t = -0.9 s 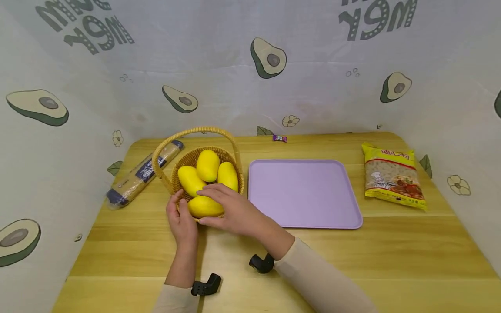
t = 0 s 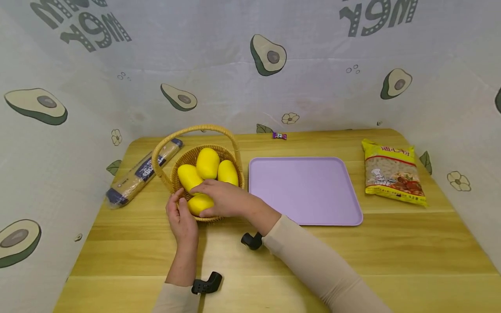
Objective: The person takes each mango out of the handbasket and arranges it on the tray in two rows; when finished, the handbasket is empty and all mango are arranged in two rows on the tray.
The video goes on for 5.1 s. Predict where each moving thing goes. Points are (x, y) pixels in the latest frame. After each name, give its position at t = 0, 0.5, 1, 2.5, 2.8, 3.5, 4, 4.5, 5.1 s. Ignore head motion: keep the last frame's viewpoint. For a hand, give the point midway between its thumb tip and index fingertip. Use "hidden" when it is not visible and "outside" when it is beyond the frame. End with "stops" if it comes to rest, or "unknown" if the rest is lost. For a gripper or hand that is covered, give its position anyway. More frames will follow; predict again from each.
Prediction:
yellow mango: (203, 204) (203, 205) (204, 206) (265, 201) (264, 171) (260, 162) stops
right hand: (203, 205) (205, 205) (206, 207) (268, 195) (272, 159) (272, 149) stops

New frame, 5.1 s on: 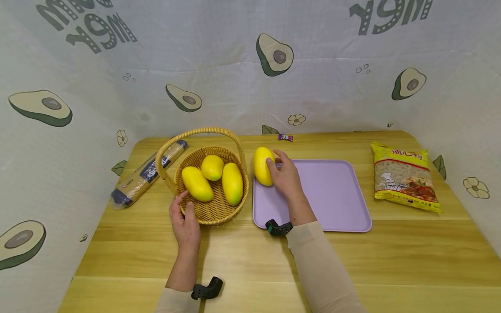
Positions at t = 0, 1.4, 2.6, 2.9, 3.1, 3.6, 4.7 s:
right hand: (280, 154) (223, 197) (205, 168) (208, 169) (208, 169) (209, 170) (211, 165)

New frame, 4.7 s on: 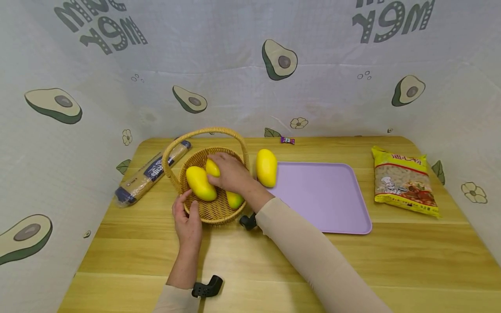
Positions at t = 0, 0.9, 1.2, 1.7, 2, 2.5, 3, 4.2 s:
yellow mango: (213, 168) (209, 170) (217, 179) (252, 195) (276, 188) (320, 160) (329, 161) (328, 169)
right hand: (215, 165) (219, 164) (227, 171) (262, 190) (286, 184) (329, 155) (340, 153) (337, 168)

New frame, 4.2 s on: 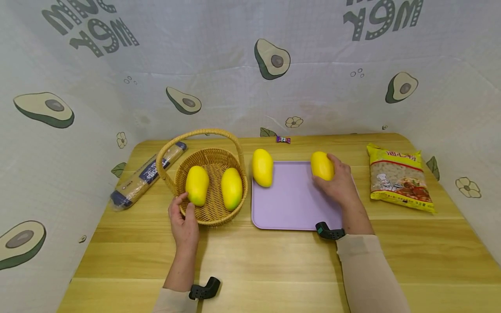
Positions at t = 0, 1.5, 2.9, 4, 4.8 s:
right hand: (333, 166) (328, 158) (236, 206) (198, 160) (198, 165)

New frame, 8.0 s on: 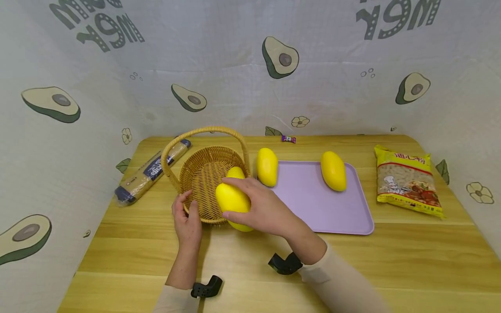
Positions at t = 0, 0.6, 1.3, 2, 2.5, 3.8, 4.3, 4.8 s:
yellow mango: (235, 207) (279, 193) (274, 201) (269, 208) stops
right hand: (231, 199) (280, 175) (277, 186) (272, 194) (272, 194) (280, 186) (253, 214) (226, 214)

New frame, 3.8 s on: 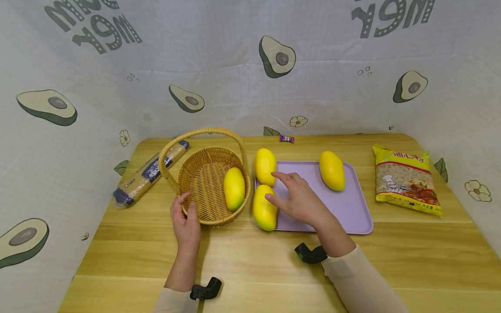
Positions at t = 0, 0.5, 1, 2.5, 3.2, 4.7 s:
yellow mango with green tip: (234, 189) (234, 189) (234, 189) (205, 204) (209, 202) (216, 189)
right hand: (279, 186) (251, 214) (224, 215) (205, 181) (206, 193) (217, 173)

